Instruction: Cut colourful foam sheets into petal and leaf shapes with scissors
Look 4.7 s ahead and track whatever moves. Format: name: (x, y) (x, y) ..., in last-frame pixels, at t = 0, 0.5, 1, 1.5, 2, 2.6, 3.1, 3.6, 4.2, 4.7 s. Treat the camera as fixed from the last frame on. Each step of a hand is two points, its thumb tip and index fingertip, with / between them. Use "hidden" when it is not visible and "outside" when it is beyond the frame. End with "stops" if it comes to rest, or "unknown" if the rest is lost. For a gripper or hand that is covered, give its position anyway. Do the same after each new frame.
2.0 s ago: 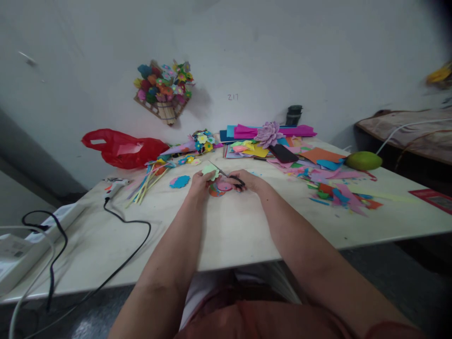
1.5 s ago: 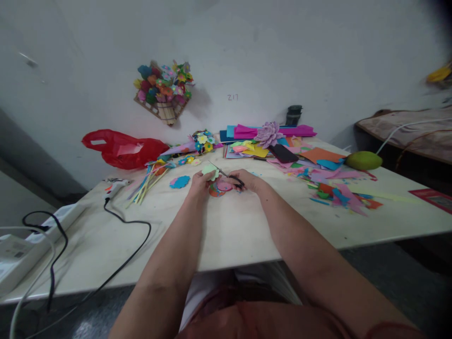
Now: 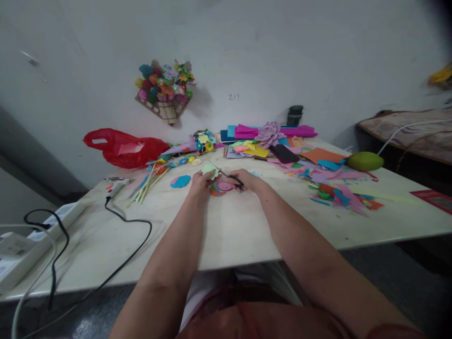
black-handled scissors: (228, 176) (229, 175) (230, 174) (230, 175) (230, 175) (230, 169) (234, 164) stops
pale green foam flower: (210, 170) (210, 169) (211, 169) (213, 170) (214, 171) (218, 175) (224, 178) (225, 174) (227, 172) (226, 171)
left hand: (217, 171)/(214, 170) (217, 171)/(214, 171) (218, 171)/(214, 172) (219, 172)/(216, 171) (219, 172)/(214, 174) (221, 174)/(219, 175) (226, 177)/(223, 181) (227, 176)/(224, 179) (222, 177)/(225, 167) (225, 172)/(221, 176)
right hand: (223, 181)/(231, 184) (225, 180)/(232, 184) (225, 178)/(232, 183) (225, 178)/(232, 184) (225, 178)/(231, 184) (226, 174)/(230, 178) (228, 173)/(229, 165) stops

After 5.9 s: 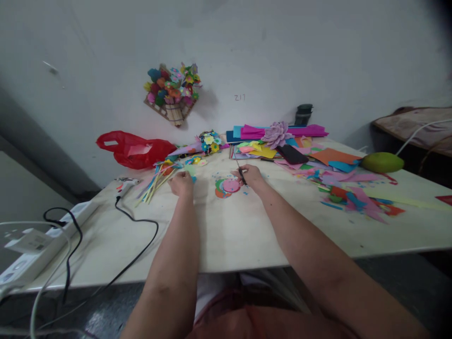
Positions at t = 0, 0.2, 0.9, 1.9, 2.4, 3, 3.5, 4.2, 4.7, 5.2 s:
black-handled scissors: (240, 169) (240, 169) (238, 169) (236, 173) (236, 173) (239, 166) (241, 164) (242, 168) (238, 181) (238, 181)
pink foam circle: (232, 186) (232, 186) (232, 186) (231, 186) (231, 185) (230, 178) (231, 178) (224, 170) (224, 170) (232, 170)
left hand: (186, 173)/(186, 174) (183, 177)/(183, 177) (197, 171)/(197, 173) (228, 180)/(224, 180) (230, 179)/(227, 180) (226, 172)/(223, 178) (228, 174)/(228, 174) (225, 170)/(222, 170) (225, 169)/(223, 171) (233, 177)/(230, 170)
right hand: (230, 172)/(235, 171) (230, 173)/(235, 172) (234, 177)/(237, 172) (236, 178)/(237, 174) (236, 178)/(236, 174) (233, 172)/(236, 167) (238, 171)/(239, 163) (239, 172)/(242, 170) (240, 183)/(240, 180) (235, 169)/(236, 172)

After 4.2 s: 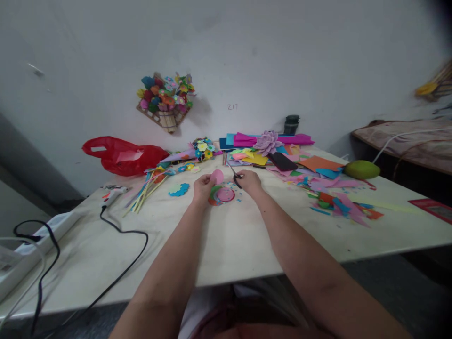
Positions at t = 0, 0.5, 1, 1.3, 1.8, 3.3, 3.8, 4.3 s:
black-handled scissors: (235, 175) (231, 188) stops
pink foam circle: (218, 177) (217, 177) (225, 177) (231, 172) (227, 175) (221, 179) stops
light blue foam cutout: hidden hidden hidden hidden hidden (246, 171) (236, 173) (233, 175)
left hand: (218, 178)/(216, 177) (219, 176)/(216, 178) (226, 184)/(223, 177) (215, 181)/(219, 182) (227, 180)/(223, 183) (223, 180)/(220, 182) (224, 179)/(219, 181) (225, 180)/(223, 183)
right hand: (233, 180)/(236, 177) (233, 190)/(233, 187) (229, 176)/(229, 179) (235, 171)/(235, 175) (230, 174)/(232, 178) (244, 172)/(244, 174) (237, 173)/(237, 174) (235, 173)/(238, 176)

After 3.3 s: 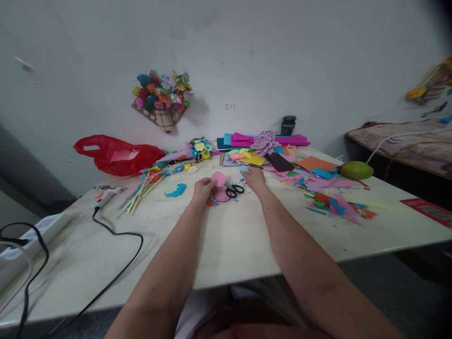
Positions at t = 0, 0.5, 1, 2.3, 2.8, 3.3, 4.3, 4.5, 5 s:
light blue foam cutout: (244, 171) (233, 174) (231, 175) (224, 181) stops
right hand: (241, 172)/(241, 174) (234, 173)/(234, 175) (232, 173)/(235, 176) (226, 180)/(228, 181) (224, 179)/(226, 177) (222, 179)/(230, 183) (221, 180)/(229, 184) (221, 180)/(229, 185) (225, 172)/(228, 183)

